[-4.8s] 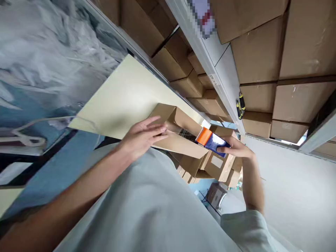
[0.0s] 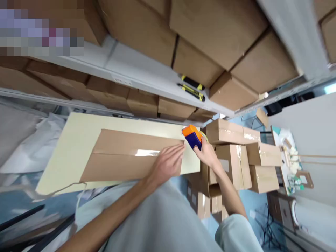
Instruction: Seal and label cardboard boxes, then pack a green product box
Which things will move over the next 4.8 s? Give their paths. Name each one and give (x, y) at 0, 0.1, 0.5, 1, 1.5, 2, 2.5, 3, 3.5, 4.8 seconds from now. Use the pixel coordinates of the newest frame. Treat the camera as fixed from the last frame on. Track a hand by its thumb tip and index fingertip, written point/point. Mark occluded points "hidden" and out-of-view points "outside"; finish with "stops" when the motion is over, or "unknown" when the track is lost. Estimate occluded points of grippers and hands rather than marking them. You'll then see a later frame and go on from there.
long brown cardboard box: (135, 155) (135, 155) (135, 155) (135, 155) (140, 157) (140, 154) (134, 156) (134, 156) (138, 158) (123, 156)
orange and blue tape dispenser: (193, 137) (187, 128) (138, 62) (139, 66) (144, 71) stops
left hand: (181, 155)/(188, 147) (179, 149)/(186, 138) (154, 99)/(150, 77) (128, 122)/(125, 104) (124, 155)/(92, 141) (120, 148)/(99, 138) (149, 143)/(142, 127) (122, 139)/(101, 127) (106, 142)/(101, 137) unknown
right hand: (195, 145)/(198, 139) (188, 137)/(189, 131) (150, 76)/(148, 73) (150, 79)/(155, 65) (171, 157)/(187, 148) (175, 151)/(188, 145) (150, 143)/(163, 131) (176, 143)/(187, 135) (186, 143)/(186, 139) (162, 168)/(166, 164)

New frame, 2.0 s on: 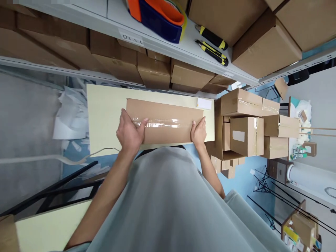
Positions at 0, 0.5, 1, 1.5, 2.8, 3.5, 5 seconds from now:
long brown cardboard box: (165, 124) (164, 125) (164, 125) (166, 127) (151, 125) (147, 131) (148, 132)
left hand: (146, 118)/(123, 108) (172, 113)/(162, 97) (146, 109)/(122, 96) (132, 111)/(124, 107) unknown
right hand: (194, 122)/(205, 116) (171, 113)/(181, 102) (195, 114)/(204, 107) (205, 114)/(203, 111) (185, 137)/(186, 133) unknown

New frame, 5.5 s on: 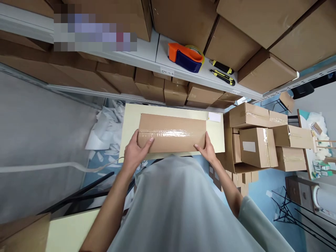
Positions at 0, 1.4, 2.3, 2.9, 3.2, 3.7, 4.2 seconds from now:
long brown cardboard box: (172, 134) (171, 133) (171, 132) (173, 124) (174, 122) (171, 127) (167, 129)
left hand: (152, 138)/(138, 129) (147, 126)/(136, 129) (147, 127)/(137, 129) (147, 119)/(146, 121) (148, 121)/(144, 114) (154, 146)/(144, 136) (188, 135)/(184, 117)
right hand: (194, 144)/(206, 130) (202, 130)/(204, 125) (202, 130)/(205, 126) (202, 124)/(205, 121) (205, 126)/(208, 121) (200, 145)/(201, 143) (213, 137)/(213, 132)

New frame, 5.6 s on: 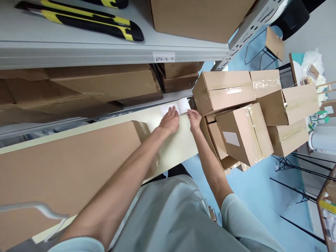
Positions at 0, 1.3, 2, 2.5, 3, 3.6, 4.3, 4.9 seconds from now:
white adhesive label: (180, 106) (191, 114) (189, 137) (21, 239) outside hidden hidden hidden
left hand: (176, 125)/(178, 112) (177, 118)/(181, 106) (178, 138)/(182, 132) outside/(55, 227) unknown
right hand: (188, 109)/(188, 110) (194, 122)/(194, 124) (187, 143)/(188, 145) (66, 246)/(57, 246) outside unknown

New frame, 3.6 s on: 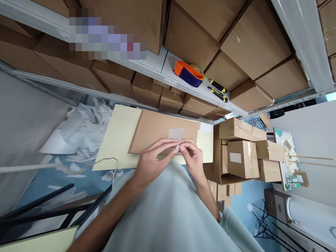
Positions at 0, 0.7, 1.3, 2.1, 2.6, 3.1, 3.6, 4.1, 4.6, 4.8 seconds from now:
white adhesive label: (176, 135) (176, 145) (147, 149) (9, 159) outside outside (122, 133) (179, 137) (191, 130) (166, 143)
white label backing paper: hidden hidden hidden (75, 135) (58, 101) hidden hidden hidden hidden hidden
left hand: (177, 148)/(180, 145) (174, 156)/(175, 153) (143, 158)/(146, 159) outside outside outside (108, 162)/(121, 158) (167, 150)/(166, 150) (171, 141)/(167, 139) (169, 142)/(164, 140)
right hand: (180, 147)/(176, 151) (175, 154)/(173, 156) (146, 158)/(148, 163) (98, 129)/(103, 132) (49, 95)/(55, 99) outside/(27, 114) (134, 135)/(145, 137) (187, 139)/(186, 142) (192, 140)/(189, 142) (180, 150)/(177, 151)

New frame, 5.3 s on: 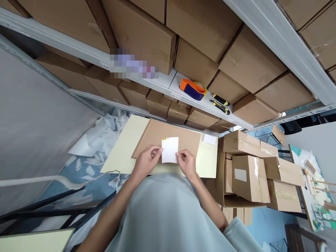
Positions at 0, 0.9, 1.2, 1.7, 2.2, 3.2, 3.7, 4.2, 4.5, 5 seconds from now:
white adhesive label: (170, 150) (171, 143) stops
left hand: (163, 149)/(160, 151) (166, 138)/(165, 142) (166, 138)/(165, 141) (166, 138)/(163, 139) (166, 148)/(170, 137) (166, 151)/(172, 142) (170, 144)/(175, 136) (166, 153)/(171, 142) (168, 147)/(174, 138) (165, 152)/(170, 141)
right hand: (177, 153)/(177, 157) (178, 146)/(176, 149) (177, 146)/(176, 149) (177, 147)/(176, 149) (170, 150)/(174, 139) (169, 152)/(171, 141) (172, 144)/(174, 135) (170, 154)/(172, 141) (171, 145)/(173, 136) (171, 149)/(173, 139)

